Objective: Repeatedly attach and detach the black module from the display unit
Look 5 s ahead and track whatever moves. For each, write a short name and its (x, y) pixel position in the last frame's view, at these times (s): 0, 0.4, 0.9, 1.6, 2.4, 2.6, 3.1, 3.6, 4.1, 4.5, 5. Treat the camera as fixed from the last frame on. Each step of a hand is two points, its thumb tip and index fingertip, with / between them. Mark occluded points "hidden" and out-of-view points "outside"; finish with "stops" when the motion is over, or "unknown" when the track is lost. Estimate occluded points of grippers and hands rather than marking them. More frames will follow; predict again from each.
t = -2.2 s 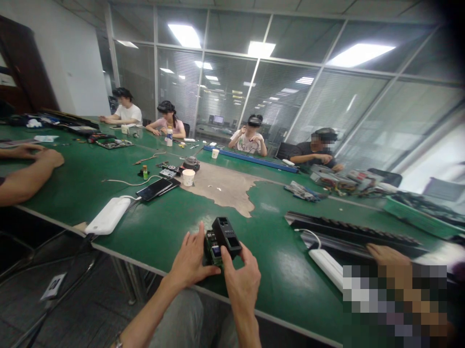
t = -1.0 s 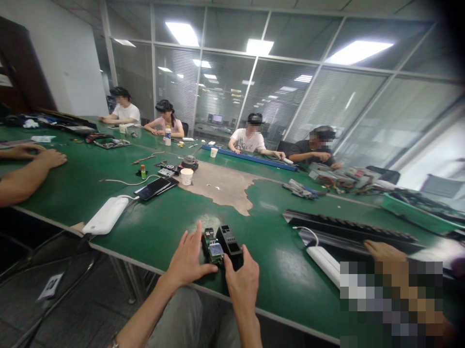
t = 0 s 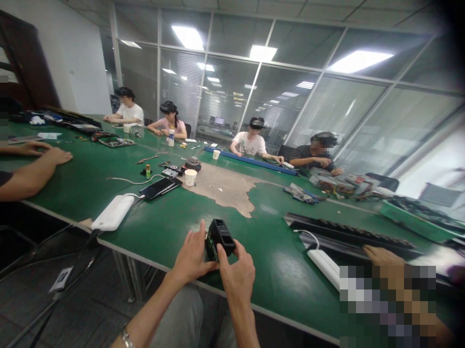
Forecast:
black plastic module cover: (222, 238) (217, 244) (219, 248) (221, 238) (235, 244) (235, 244) (235, 245) (235, 240) (223, 238) (219, 241) (220, 247)
right hand: (223, 245)/(233, 240) (217, 253)/(231, 244) (216, 257)/(231, 248) (221, 246)/(231, 240) (236, 250)/(244, 246) (235, 252)/(249, 245) (235, 253)/(250, 246) (240, 251)/(247, 247) (227, 247)/(236, 242) (220, 251)/(231, 243) (218, 260)/(233, 248)

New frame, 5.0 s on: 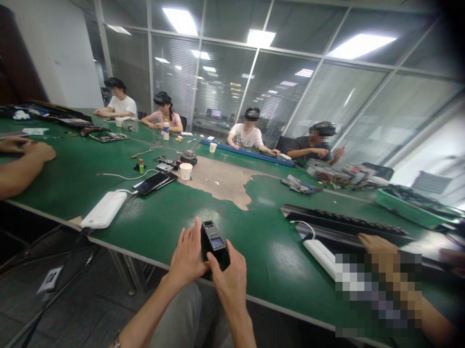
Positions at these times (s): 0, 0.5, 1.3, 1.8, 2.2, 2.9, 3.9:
black plastic module cover: (214, 242) (214, 242) (228, 227) (229, 235) (228, 233) (230, 230) (213, 238)
right hand: (212, 254)/(228, 241) (213, 252)/(226, 243) (232, 238)/(240, 233) (232, 243)/(239, 238) (232, 247)/(247, 239) (235, 242)/(243, 238) (216, 249)/(226, 241)

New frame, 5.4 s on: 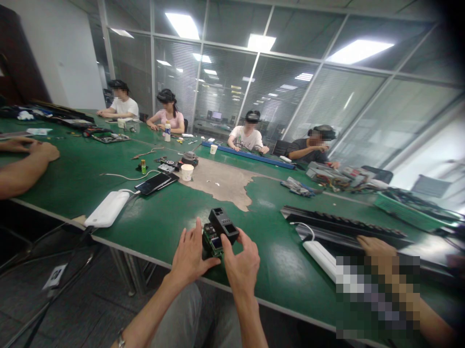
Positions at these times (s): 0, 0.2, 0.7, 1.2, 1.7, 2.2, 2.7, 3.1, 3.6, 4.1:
black plastic module cover: (223, 225) (233, 225) (228, 234) (228, 233) (232, 231) (217, 233) (214, 237) (214, 240) (215, 242) (216, 236)
right hand: (226, 236)/(237, 228) (235, 237)/(246, 230) (232, 241)/(239, 235) (233, 247)/(247, 236) (237, 242)/(245, 237) (222, 240)/(231, 234) (217, 243)/(228, 237) (214, 253)/(230, 242) (214, 250)/(226, 241) (219, 245)/(228, 237)

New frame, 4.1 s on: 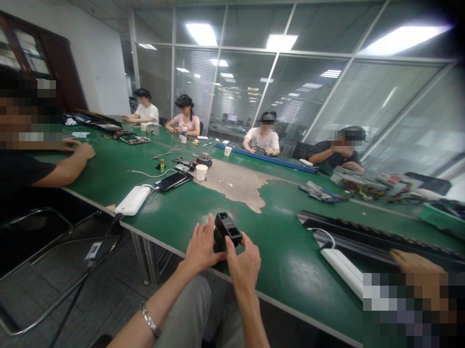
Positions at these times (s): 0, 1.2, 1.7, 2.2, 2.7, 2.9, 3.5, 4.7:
black plastic module cover: (227, 230) (240, 232) (243, 230) (224, 223) (219, 229) (220, 233) (221, 232) (237, 230)
left hand: (227, 252)/(212, 215) (232, 256)/(212, 214) (228, 250)/(212, 213) (221, 247)/(206, 213) (219, 243)/(205, 213) (218, 247)/(206, 213) (217, 244)/(209, 211) (224, 249)/(208, 210)
right hand: (230, 238)/(240, 232) (242, 242)/(257, 233) (247, 238)/(255, 235) (228, 233)/(238, 227) (221, 235)/(231, 228) (219, 241)/(234, 232) (219, 238)/(229, 233) (238, 235)/(248, 232)

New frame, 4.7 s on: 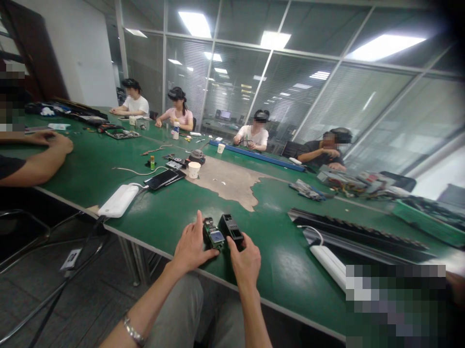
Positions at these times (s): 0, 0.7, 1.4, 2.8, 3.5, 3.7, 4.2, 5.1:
black plastic module cover: (231, 231) (234, 230) (215, 226) (215, 230) (235, 223) (233, 228) (231, 229) (226, 223)
right hand: (232, 237)/(241, 233) (236, 238)/(244, 235) (216, 234)/(226, 229) (215, 237)/(224, 231) (238, 233)/(245, 227) (236, 235)/(243, 230) (238, 243)/(246, 236) (230, 234)/(239, 229)

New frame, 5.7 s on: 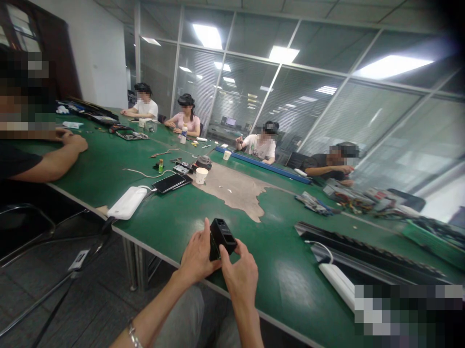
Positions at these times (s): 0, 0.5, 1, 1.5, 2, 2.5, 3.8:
black plastic module cover: (222, 237) (223, 245) (224, 241) (244, 227) (241, 239) (240, 240) (227, 238)
left hand: (221, 257)/(208, 220) (217, 259)/(210, 221) (220, 256)/(212, 221) (226, 264)/(212, 221) (227, 264)/(213, 221) (229, 265)/(214, 221) (225, 261)/(210, 221)
right hand: (225, 246)/(235, 240) (221, 256)/(237, 245) (224, 249)/(233, 242) (246, 240)/(255, 233) (243, 248)/(250, 242) (241, 253)/(258, 245) (231, 246)/(239, 242)

